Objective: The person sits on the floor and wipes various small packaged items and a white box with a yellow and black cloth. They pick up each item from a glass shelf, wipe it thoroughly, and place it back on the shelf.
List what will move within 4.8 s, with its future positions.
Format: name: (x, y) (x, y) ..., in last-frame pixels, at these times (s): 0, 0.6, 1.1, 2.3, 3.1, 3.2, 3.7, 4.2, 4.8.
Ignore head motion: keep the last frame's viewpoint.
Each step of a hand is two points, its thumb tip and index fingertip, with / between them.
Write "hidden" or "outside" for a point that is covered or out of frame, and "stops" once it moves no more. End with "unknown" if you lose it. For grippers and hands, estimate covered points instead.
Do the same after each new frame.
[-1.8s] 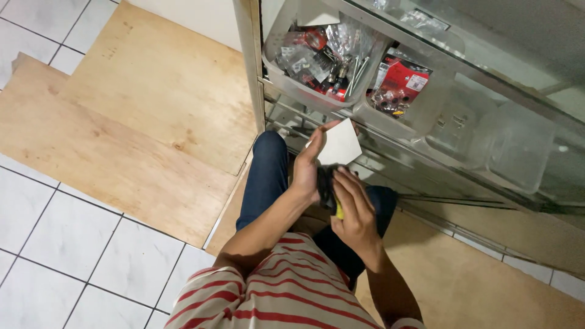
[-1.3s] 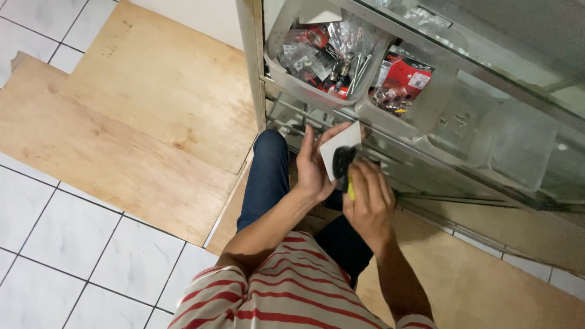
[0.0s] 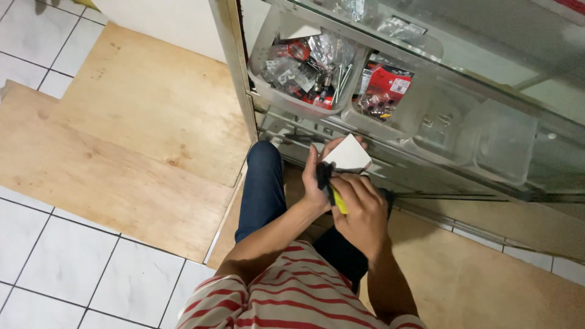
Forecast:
yellow and black cloth: (330, 186) (330, 188) (329, 188) (325, 186) (345, 192) (367, 167) (330, 198) (332, 185) (329, 188)
orange and white parts package: (347, 155) (350, 161) (343, 158) (334, 152) (340, 155) (339, 159) (338, 156) (347, 149) (343, 151)
left hand: (310, 144)/(347, 135) (311, 150)/(354, 144) (309, 148)/(346, 141) (301, 142)/(342, 132) (310, 141)/(350, 132) (316, 144)/(350, 135) (312, 145)/(348, 132) (322, 142)/(349, 124) (322, 146)/(349, 127)
right hand: (342, 199)/(338, 177) (337, 200)/(334, 180) (340, 208)/(338, 179) (339, 198)/(332, 176) (349, 203)/(349, 178) (365, 180)/(371, 155) (343, 208)/(337, 182) (337, 205)/(334, 175) (340, 205)/(333, 179)

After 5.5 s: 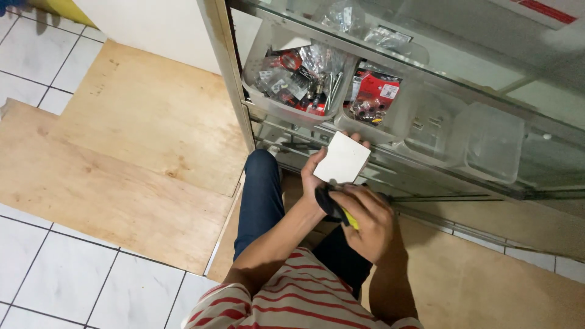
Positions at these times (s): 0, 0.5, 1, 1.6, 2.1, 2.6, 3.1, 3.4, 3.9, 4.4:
yellow and black cloth: (335, 207) (338, 187) (357, 174) (355, 177) (370, 174) (356, 186) (392, 180) (395, 154) (360, 174) (378, 182)
orange and white parts package: (342, 159) (345, 148) (344, 154) (358, 148) (349, 181) (359, 152) (354, 184) (347, 156) (340, 165) (356, 157)
left hand: (323, 149)/(347, 132) (323, 138)/(352, 121) (331, 149)/(358, 134) (338, 150)/(368, 138) (342, 162)/(373, 149) (320, 149)/(359, 137) (350, 181)/(350, 177) (332, 146)/(349, 128) (315, 149)/(349, 129) (335, 140)/(360, 126)
right hand: (353, 216)/(339, 189) (349, 200)/(332, 183) (353, 186)/(340, 169) (356, 198)/(338, 175) (371, 193)/(363, 166) (349, 192)/(358, 172) (375, 186)/(382, 167) (382, 157)/(405, 138) (359, 186)/(368, 159) (391, 197)/(390, 164)

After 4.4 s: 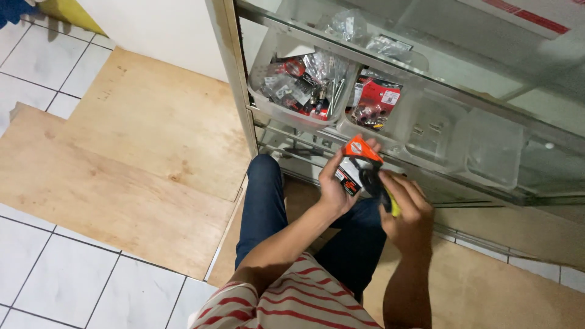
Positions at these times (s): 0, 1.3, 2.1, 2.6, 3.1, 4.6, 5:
yellow and black cloth: (378, 189) (388, 177) (372, 172) (361, 208) (410, 171) (491, 182) (385, 160)
orange and white parts package: (356, 164) (351, 159) (350, 160) (341, 158) (341, 167) (327, 161) (343, 177)
left hand: (336, 148)/(361, 134) (318, 147)/(357, 126) (324, 155)/(355, 130) (297, 149)/(344, 123) (327, 167)/(348, 136) (316, 160)/(325, 149) (345, 184)/(349, 172)
right hand: (391, 204)/(390, 172) (380, 182)/(385, 163) (374, 186)/(374, 160) (362, 221)/(360, 195) (402, 194)/(401, 159) (531, 184)/(526, 175) (383, 156)/(396, 142)

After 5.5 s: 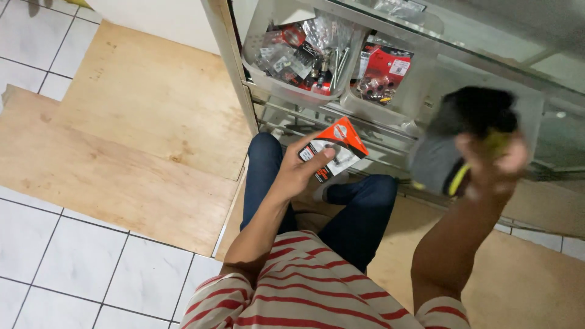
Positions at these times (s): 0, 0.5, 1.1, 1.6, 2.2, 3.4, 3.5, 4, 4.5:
yellow and black cloth: (462, 139) (406, 152) (377, 160) (395, 183) (341, 196) (358, 202) (354, 204) (368, 200) (336, 185)
orange and white parts package: (335, 149) (340, 166) (340, 170) (342, 168) (339, 140) (333, 141) (346, 143) (340, 157) (327, 138)
left hand: (331, 150)/(337, 137) (342, 167)/(348, 161) (349, 165)/(355, 159) (343, 168)/(348, 161) (329, 146)/(332, 130) (325, 142)/(328, 126) (337, 151)/(338, 133) (341, 154)/(359, 128) (321, 135)/(324, 100)
right hand: (439, 144)/(452, 119) (401, 141)/(407, 126) (379, 152)/(388, 142) (395, 170)/(407, 152) (344, 190)/(358, 174) (351, 207)/(352, 182) (348, 206)/(348, 176) (361, 208)/(355, 182) (346, 196)/(338, 167)

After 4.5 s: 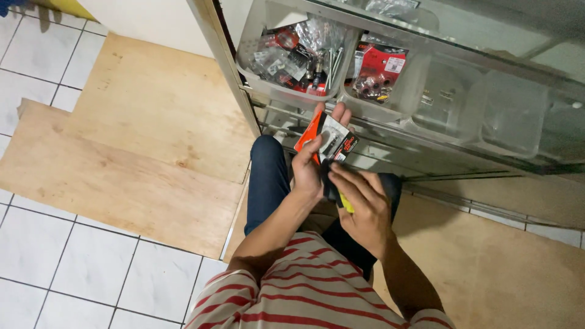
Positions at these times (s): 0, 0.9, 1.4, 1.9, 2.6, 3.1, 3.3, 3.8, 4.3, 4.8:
yellow and black cloth: (336, 187) (374, 173) (360, 197) (337, 201) (362, 201) (338, 189) (340, 191) (349, 189) (375, 171) (368, 175)
orange and white parts package: (326, 141) (328, 152) (329, 154) (332, 153) (334, 156) (327, 149) (332, 147) (327, 153) (346, 165) (339, 152)
left hand: (320, 138)/(322, 103) (318, 147)/(328, 118) (310, 147)/(327, 120) (296, 143)/(331, 124) (312, 143)/(339, 129) (285, 139)/(335, 121) (285, 142)/(339, 123) (287, 131)/(342, 125) (353, 166)/(358, 170) (343, 142)/(352, 139)
right hand: (346, 198)/(337, 170) (381, 186)/(379, 156) (362, 205)/(362, 178) (342, 210)/(330, 187) (375, 212)/(362, 185) (338, 207)/(333, 173) (342, 200)/(340, 171) (358, 202)/(347, 175) (378, 187)/(366, 161) (371, 179)/(369, 153)

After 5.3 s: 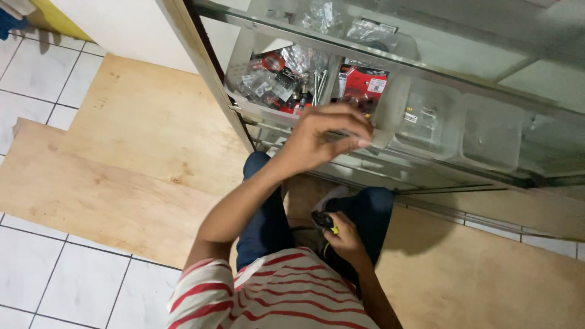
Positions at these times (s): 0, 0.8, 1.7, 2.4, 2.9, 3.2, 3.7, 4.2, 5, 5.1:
yellow and black cloth: (324, 224) (333, 225) (339, 226) (343, 225) (355, 191) (325, 202) (347, 196) (363, 197) (334, 205) (324, 208)
orange and white parts package: (349, 133) (364, 99) (347, 109) stops
orange and white parts package: (274, 43) (274, 43) hidden (278, 143) (309, 167) (307, 170) (314, 183) (312, 176) stops
left hand: (366, 140)/(368, 134) (349, 87)/(350, 84) (279, 58)/(276, 21) (263, 151)/(270, 142) (297, 172)/(298, 138) (300, 182)/(298, 158) (304, 190)/(308, 180) (277, 180)/(300, 150) (271, 179)/(306, 163) (269, 177)/(303, 162)
right hand: (325, 230)/(324, 214) (332, 232)/(335, 216) (338, 229)/(341, 214) (342, 228)/(344, 215) (355, 194)/(365, 171) (326, 215)/(323, 183) (345, 205)/(353, 174) (363, 202)/(373, 174) (336, 215)/(337, 185) (328, 230)/(324, 194)

